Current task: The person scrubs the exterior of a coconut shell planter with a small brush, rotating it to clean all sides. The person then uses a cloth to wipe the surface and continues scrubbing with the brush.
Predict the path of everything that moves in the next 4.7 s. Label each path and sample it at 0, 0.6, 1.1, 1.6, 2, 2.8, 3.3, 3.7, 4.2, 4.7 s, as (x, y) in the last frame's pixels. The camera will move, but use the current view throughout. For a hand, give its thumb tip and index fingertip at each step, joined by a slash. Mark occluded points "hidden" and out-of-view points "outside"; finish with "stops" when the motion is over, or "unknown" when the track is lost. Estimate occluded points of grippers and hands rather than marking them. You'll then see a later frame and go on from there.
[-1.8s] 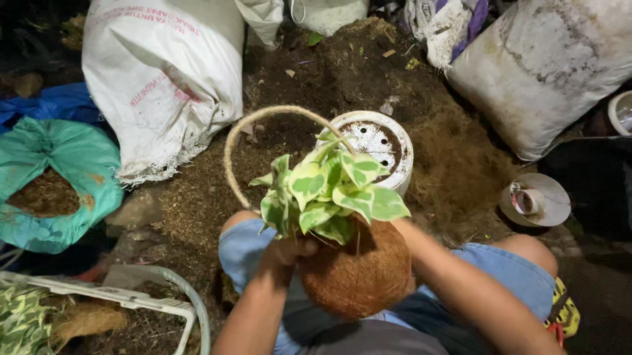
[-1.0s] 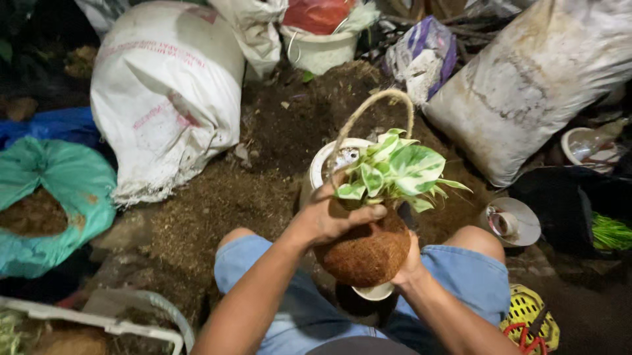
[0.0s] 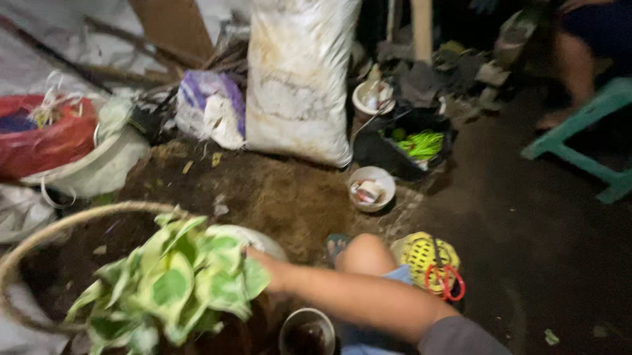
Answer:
round brown coconut-fiber planter with variegated plant and rope handle: (202, 320) (307, 234) (307, 231) (305, 235) (302, 236) (320, 243) (326, 206) (312, 227) (316, 222) (311, 232)
left hand: (257, 285)/(238, 248) (279, 214)/(283, 192) (275, 200)/(293, 197) (263, 214)/(284, 204) (257, 215)/(281, 201) (256, 217)/(280, 196) (225, 219)/(269, 190) (244, 213)/(290, 189) (247, 213)/(267, 195) (289, 235)/(281, 203)
right hand: (231, 277)/(215, 250) (340, 193)/(321, 195) (328, 211)/(318, 188) (323, 217)/(314, 182) (348, 192)/(316, 188) (358, 184)/(319, 190) (370, 182)/(338, 177) (371, 184)/(351, 172) (355, 177)/(329, 177) (349, 183)/(325, 197)

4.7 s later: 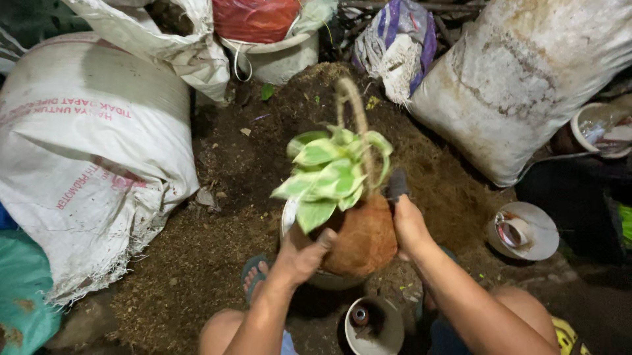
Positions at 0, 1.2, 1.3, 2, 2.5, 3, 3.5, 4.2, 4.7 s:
round brown coconut-fiber planter with variegated plant and rope handle: (354, 232) (343, 255) (342, 254) (344, 255) (352, 255) (342, 222) (341, 218) (349, 237) (344, 248)
left hand: (337, 230)/(329, 199) (341, 240)/(332, 208) (344, 240)/(338, 211) (338, 227)/(340, 218) (336, 221)/(334, 222) (318, 221)/(296, 198) (320, 214)/(299, 193) (325, 237)/(310, 203) (339, 233)/(331, 209)
right hand: (396, 190)/(369, 201) (351, 260)/(357, 217) (352, 268)/(363, 229) (348, 249)/(350, 213) (364, 220)/(348, 220) (367, 216)/(362, 205) (367, 222)/(379, 202) (375, 215)/(373, 218) (368, 223)/(362, 225)

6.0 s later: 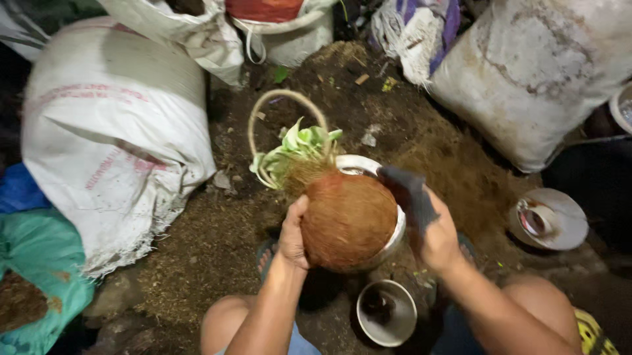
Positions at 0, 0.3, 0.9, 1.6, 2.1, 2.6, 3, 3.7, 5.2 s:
round brown coconut-fiber planter with variegated plant and rope handle: (348, 219) (346, 224) (359, 226) (359, 211) (352, 209) (357, 198) (362, 208) (376, 212) (379, 205)
left hand: (309, 200)/(334, 193) (297, 195)/(335, 188) (315, 212)/(337, 207) (346, 215)/(340, 189) (362, 208)/(335, 179) (334, 205)/(314, 175) (350, 244)/(298, 178) (360, 242)/(320, 184) (320, 221)/(323, 184)
right hand: (414, 196)/(384, 172) (422, 222)/(379, 175) (422, 220)/(391, 172) (388, 202)/(392, 171) (376, 195)/(371, 177) (404, 192)/(392, 184) (393, 211)/(391, 189) (424, 205)/(412, 188) (435, 189)/(417, 169)

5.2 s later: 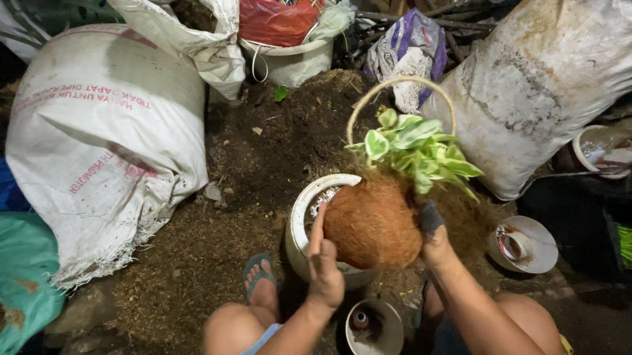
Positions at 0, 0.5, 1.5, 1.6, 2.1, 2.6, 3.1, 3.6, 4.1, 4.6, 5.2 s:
round brown coconut-fiber planter with variegated plant and rope handle: (373, 223) (380, 252) (353, 234) (362, 238) (359, 249) (358, 257) (353, 238) (356, 227) (341, 225) (363, 229) (359, 231)
left hand: (320, 236)/(321, 200) (327, 238)/(334, 218) (322, 218)/(340, 213) (324, 221)/(340, 214) (336, 235)/(336, 211) (325, 234)/(342, 218) (309, 209)/(347, 206) (320, 211)/(361, 205) (316, 211)/(354, 201) (318, 205)/(349, 199) (326, 207)/(353, 204)
right hand: (425, 210)/(407, 191) (407, 240)/(410, 206) (387, 252)/(386, 200) (397, 246)/(388, 194) (388, 252)/(384, 202) (420, 235)/(368, 210) (442, 212)/(381, 190) (400, 224)/(405, 198) (382, 216)/(377, 213) (432, 204)/(393, 175) (399, 209)/(388, 181)

